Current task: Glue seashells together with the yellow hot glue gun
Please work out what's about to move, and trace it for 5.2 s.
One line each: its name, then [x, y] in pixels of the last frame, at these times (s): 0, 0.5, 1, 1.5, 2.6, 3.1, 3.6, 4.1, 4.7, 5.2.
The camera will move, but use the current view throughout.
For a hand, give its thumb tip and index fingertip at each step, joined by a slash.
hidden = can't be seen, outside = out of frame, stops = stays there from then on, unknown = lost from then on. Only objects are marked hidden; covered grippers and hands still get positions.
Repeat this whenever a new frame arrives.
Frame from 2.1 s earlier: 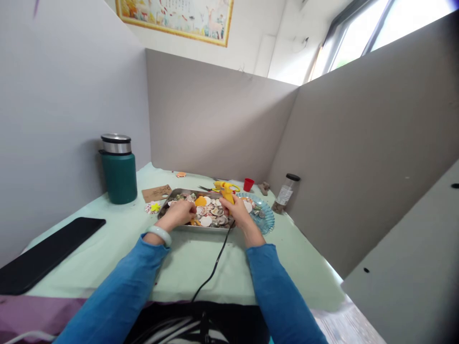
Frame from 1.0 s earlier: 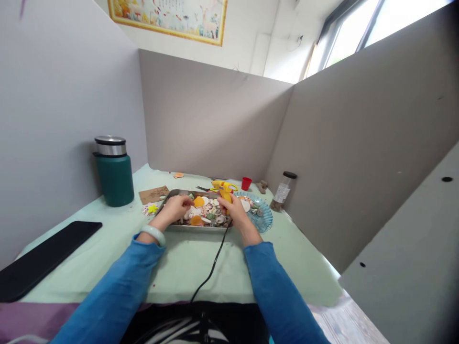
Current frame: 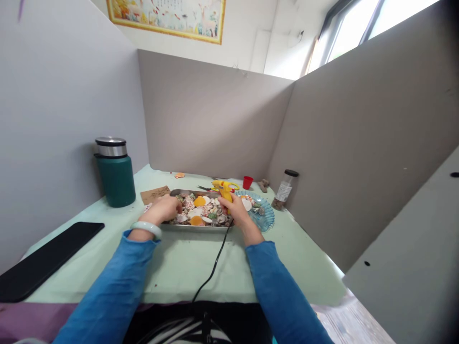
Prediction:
small white seashell: hidden hidden [201, 201] [209, 205] [210, 204] [209, 202] [198, 194] stops
left hand: [174, 213]/[181, 213] [184, 207]/[184, 210] [206, 204]/[201, 202] [209, 208]/[208, 209] [210, 206]/[212, 206] [212, 204]/[208, 208] [202, 197]/[198, 193] [195, 194]/[195, 190] [195, 195]/[194, 190] [197, 195]/[195, 194]
right hand: [218, 198]/[220, 199] [218, 198]/[222, 202] [214, 200]/[215, 198] [210, 205]/[213, 198] [213, 201]/[217, 197] [211, 202]/[216, 198] [218, 198]/[215, 201] [219, 206]/[215, 211] stops

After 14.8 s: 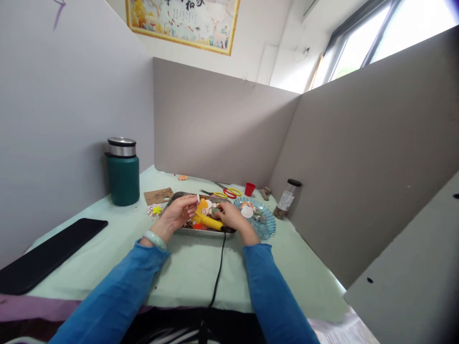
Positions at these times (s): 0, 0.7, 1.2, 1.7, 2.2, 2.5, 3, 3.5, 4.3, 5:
small white seashell: [198, 198] [203, 201] [206, 203] [207, 203] [207, 203] [207, 203] [208, 203] [208, 203] [211, 198] [207, 197]
green patterned seashell: [216, 212] [217, 199] [212, 203] [210, 204] [209, 205] [209, 205] [210, 206] [209, 205] [213, 202] [210, 201]
left hand: [200, 199]/[196, 202] [205, 202]/[201, 203] [207, 204]/[204, 204] [207, 206]/[205, 204] [207, 206]/[206, 205] [206, 206]/[206, 207] [206, 206]/[206, 207] [206, 205]/[206, 206] [207, 201]/[205, 199] [211, 204]/[209, 198]
right hand: [216, 213]/[216, 213] [221, 193]/[216, 199] [215, 198]/[212, 201] [212, 200]/[209, 202] [211, 200]/[208, 202] [211, 201]/[209, 203] [210, 202]/[209, 204] [210, 202]/[210, 205] [216, 199]/[212, 198] [212, 201]/[210, 195]

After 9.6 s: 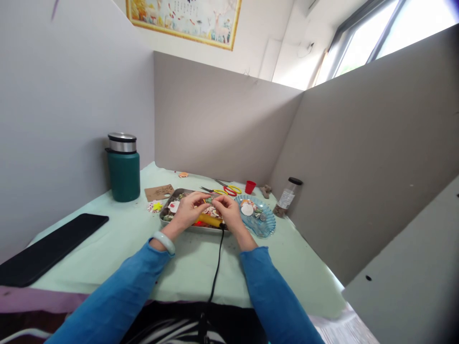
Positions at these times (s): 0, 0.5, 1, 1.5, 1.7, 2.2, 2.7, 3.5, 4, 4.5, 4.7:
right hand: [213, 200]/[215, 205] [213, 201]/[215, 205] [213, 201]/[215, 205] [212, 203]/[212, 196] [211, 203]/[212, 199] [214, 200]/[212, 198] [213, 200]/[212, 199] [211, 203]/[213, 197] [209, 204]/[209, 199] [209, 204]/[209, 199] [212, 202]/[212, 197]

